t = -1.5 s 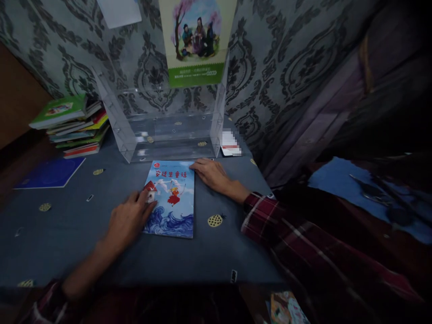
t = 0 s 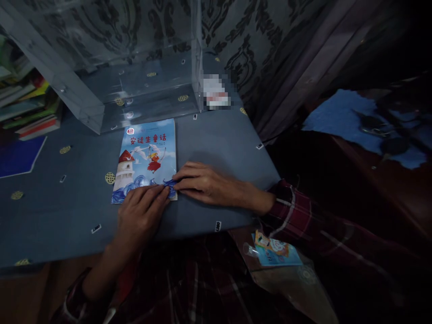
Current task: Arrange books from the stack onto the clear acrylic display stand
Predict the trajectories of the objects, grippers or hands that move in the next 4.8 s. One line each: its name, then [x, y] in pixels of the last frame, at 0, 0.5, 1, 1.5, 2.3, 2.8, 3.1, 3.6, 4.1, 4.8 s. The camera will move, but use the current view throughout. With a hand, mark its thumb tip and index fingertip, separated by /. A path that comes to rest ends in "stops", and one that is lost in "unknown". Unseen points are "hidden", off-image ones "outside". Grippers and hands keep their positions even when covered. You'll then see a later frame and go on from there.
blue fairy-tale book with castle cover: [146, 158] [145, 159] [142, 161] [149, 164] [144, 151] [129, 131] [142, 143] [137, 110] hidden hidden
left hand: [166, 196]/[172, 189] [164, 214]/[175, 202] [165, 213]/[175, 201] [134, 164]/[128, 149] [106, 134]/[115, 129] [68, 133]/[102, 132] [77, 150]/[122, 149] [102, 121]/[112, 107] unknown
right hand: [179, 191]/[172, 192] [182, 202]/[175, 200] [181, 202]/[173, 201] [162, 169]/[161, 152] [166, 127]/[165, 130] [181, 124]/[169, 116] [184, 144]/[172, 136] [177, 103]/[168, 100] unknown

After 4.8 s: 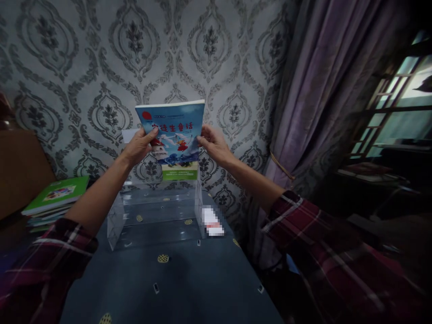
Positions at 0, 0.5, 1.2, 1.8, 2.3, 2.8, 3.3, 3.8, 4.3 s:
blue fairy-tale book with castle cover: [173, 136] [173, 136] [176, 137] [179, 151] stops
left hand: [160, 130]/[163, 127] [162, 124]/[163, 125] [164, 124]/[163, 120] [167, 136]/[166, 135] [162, 138]/[166, 142] [165, 140]/[167, 143] [165, 143]/[167, 141] [164, 144]/[165, 142] [162, 146]/[162, 149]
right hand: [194, 137]/[192, 132] [193, 138]/[191, 133] [194, 137]/[193, 133] [198, 154]/[197, 149] [194, 157]/[190, 158] [195, 156]/[193, 157] [197, 155]/[194, 160] [199, 152]/[194, 159] [202, 150]/[193, 156]

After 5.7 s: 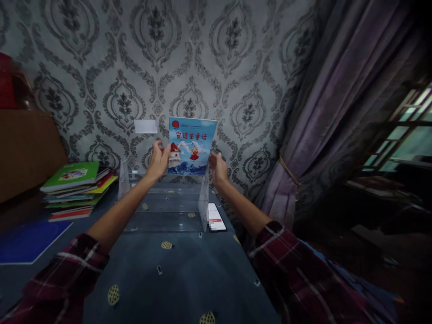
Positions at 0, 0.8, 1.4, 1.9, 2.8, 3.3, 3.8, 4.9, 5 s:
bright green book with cartoon picture: [72, 176] [72, 176] [75, 174] [75, 172] [70, 178] [68, 182] [64, 188] [57, 218] [56, 223]
left hand: [169, 147]/[164, 142] [103, 232]/[111, 225] [79, 185]/[82, 176] [78, 182]/[78, 177] [73, 191]/[71, 185] [74, 197]/[78, 184] [65, 207]/[74, 193] [61, 240]/[72, 223] [62, 244]/[72, 227]

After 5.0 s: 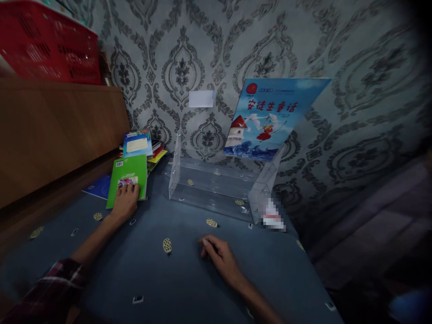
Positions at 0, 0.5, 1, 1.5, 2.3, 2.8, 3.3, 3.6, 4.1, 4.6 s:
bright green book with cartoon picture: [128, 180] [131, 198] [145, 225] [147, 229] [186, 244] stops
left hand: [132, 196]/[138, 186] [135, 212]/[141, 205] [154, 238]/[159, 233] [151, 208]/[149, 203] [161, 225]/[155, 225] [169, 226]/[173, 216] [180, 252]/[184, 233] [190, 290]/[195, 251] [187, 287]/[194, 256] [188, 287]/[193, 256]
right hand: [202, 238]/[201, 254] [202, 238]/[201, 254] [201, 238]/[201, 253] [201, 239]/[201, 254] [210, 238]/[204, 237] [204, 241]/[204, 225] [206, 241]/[206, 225] [212, 241]/[209, 229] stops

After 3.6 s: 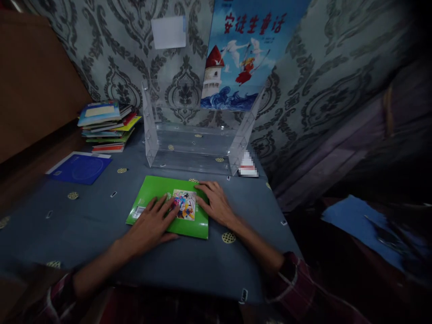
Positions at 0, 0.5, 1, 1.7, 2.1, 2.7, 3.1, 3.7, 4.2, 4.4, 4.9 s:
left hand: [178, 236]/[180, 207] [175, 234]/[180, 211] [176, 234]/[178, 211] [161, 201]/[161, 190] [145, 181]/[151, 178] [143, 177]/[149, 176] [143, 178]/[148, 175] [148, 184]/[154, 181] [145, 186]/[146, 179] [140, 201]/[136, 194] [157, 204]/[154, 197]
right hand: [195, 196]/[192, 187] [195, 198]/[192, 187] [196, 198]/[192, 188] [196, 198]/[193, 188] [175, 212]/[171, 204] [138, 210]/[136, 202] [148, 189]/[149, 182] [170, 191]/[170, 182] [192, 190]/[187, 181] [193, 192]/[189, 183] [203, 233]/[199, 218]

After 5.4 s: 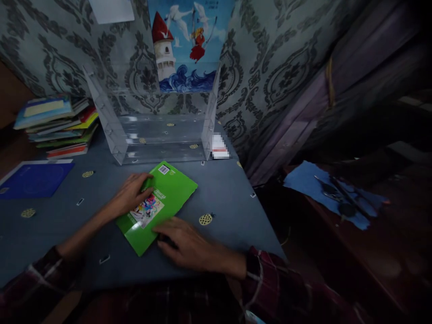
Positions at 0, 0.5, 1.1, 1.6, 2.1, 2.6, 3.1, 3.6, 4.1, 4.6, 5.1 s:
bright green book with cartoon picture: [154, 203] [156, 197] [155, 192] [151, 193] [151, 193] [151, 193] [151, 193] [151, 193] [151, 193] [153, 191] [153, 190]
left hand: [153, 187]/[153, 179] [172, 192]/[172, 181] [186, 209]/[188, 191] [181, 213]/[185, 198] [184, 212]/[187, 197] [184, 211]/[186, 201] [185, 209]/[185, 201] [185, 212]/[185, 201] [137, 192]/[136, 183] [130, 206]/[129, 203] [135, 215]/[130, 204]
right hand: [157, 246]/[149, 233] [178, 185]/[167, 182] [182, 173]/[174, 168] [181, 176]/[176, 168] [184, 188]/[175, 180] [192, 210]/[182, 200] [192, 209]/[183, 200] [193, 208]/[184, 202] [187, 213]/[184, 207] [191, 199]/[184, 191] [192, 200]/[184, 189]

